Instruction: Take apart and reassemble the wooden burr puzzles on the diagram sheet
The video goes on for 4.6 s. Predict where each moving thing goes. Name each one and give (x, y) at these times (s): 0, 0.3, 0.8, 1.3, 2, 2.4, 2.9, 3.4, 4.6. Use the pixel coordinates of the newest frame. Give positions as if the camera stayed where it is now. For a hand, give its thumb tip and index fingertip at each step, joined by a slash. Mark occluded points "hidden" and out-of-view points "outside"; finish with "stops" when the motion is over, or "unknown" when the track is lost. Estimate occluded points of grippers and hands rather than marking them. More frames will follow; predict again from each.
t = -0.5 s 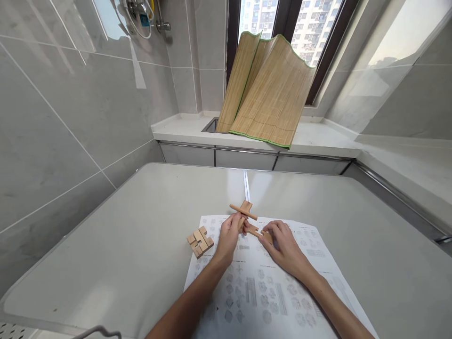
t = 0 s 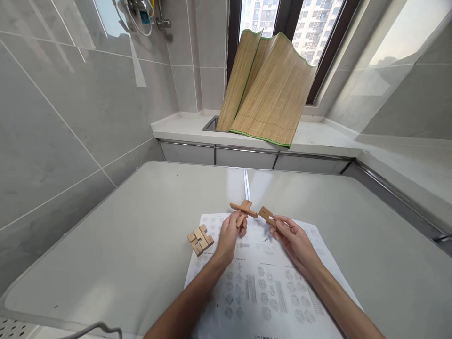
dark wooden cross puzzle: (244, 211) (254, 217) (258, 218) (267, 226) (267, 229) (268, 230) (265, 225) (299, 214) (306, 216)
dark slotted wooden slat: (269, 218) (270, 219) (274, 218) (276, 224) hidden hidden hidden hidden hidden
left hand: (241, 211)/(247, 220) (254, 217)/(256, 229) (260, 219)/(264, 231) (271, 230)/(268, 243) (272, 236)/(270, 253) (270, 237)/(265, 254) (260, 221)/(258, 241) (258, 219)/(262, 233) (232, 228)/(228, 226)
right hand: (277, 222)/(273, 219) (277, 224)/(275, 221) (280, 221)/(279, 218) (276, 225)/(271, 221) (275, 230)/(270, 229) (275, 235)/(273, 236) (275, 229)/(274, 232) (300, 217)/(304, 218) (282, 222)/(285, 220)

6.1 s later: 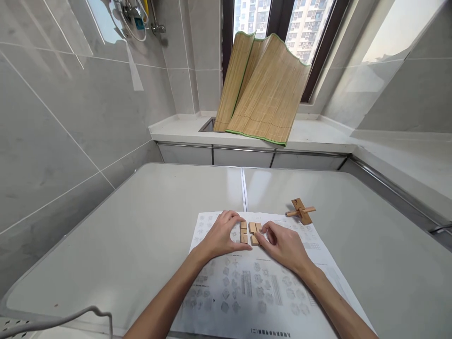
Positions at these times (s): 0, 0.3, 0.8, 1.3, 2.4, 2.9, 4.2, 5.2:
light notched wooden piece: (244, 232) (240, 224) (245, 231) (248, 236) (241, 225) (241, 224) (247, 234) (250, 242)
light notched wooden piece: (259, 232) (259, 234) (254, 226) (248, 230) (238, 219) (238, 218) (245, 227) (246, 233)
light notched wooden piece: (253, 233) (252, 232) (252, 232) (252, 232) (252, 232) (262, 223) (257, 232) (258, 237)
left hand: (253, 252)/(249, 224) (250, 240)/(245, 215) (257, 247)/(248, 219) (259, 254)/(251, 225) (252, 235)/(242, 216) (253, 234)/(241, 214) (257, 246)/(252, 224) (261, 251)/(257, 233)
right hand: (258, 234)/(266, 238) (256, 247)/(265, 244) (262, 232)/(256, 225) (256, 236)/(255, 231) (254, 236)/(258, 230) (260, 228)/(264, 231) (257, 231)/(258, 226) (256, 237)/(256, 230)

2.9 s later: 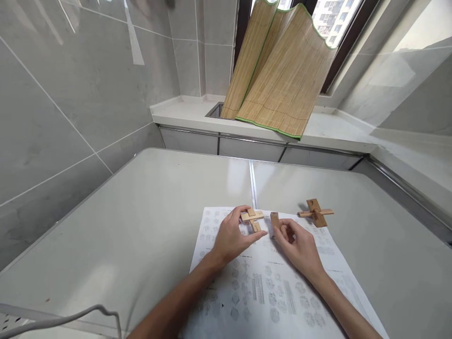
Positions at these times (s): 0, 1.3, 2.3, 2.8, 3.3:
light notched wooden piece: (254, 223) (264, 236) (266, 244) (267, 237) (276, 217)
light notched wooden piece: (252, 217) (263, 228) (265, 236) (261, 232) hidden
light notched wooden piece: (275, 223) (272, 233) (273, 239) (270, 238) hidden
left hand: (266, 235)/(253, 212) (272, 249)/(268, 225) (277, 255)/(273, 235) (277, 250)/(272, 229) (271, 243)/(264, 211)
right hand: (273, 228)/(276, 231) (274, 233)/(272, 226) (271, 239)/(270, 231) (274, 231)/(268, 235) (284, 219)/(284, 224)

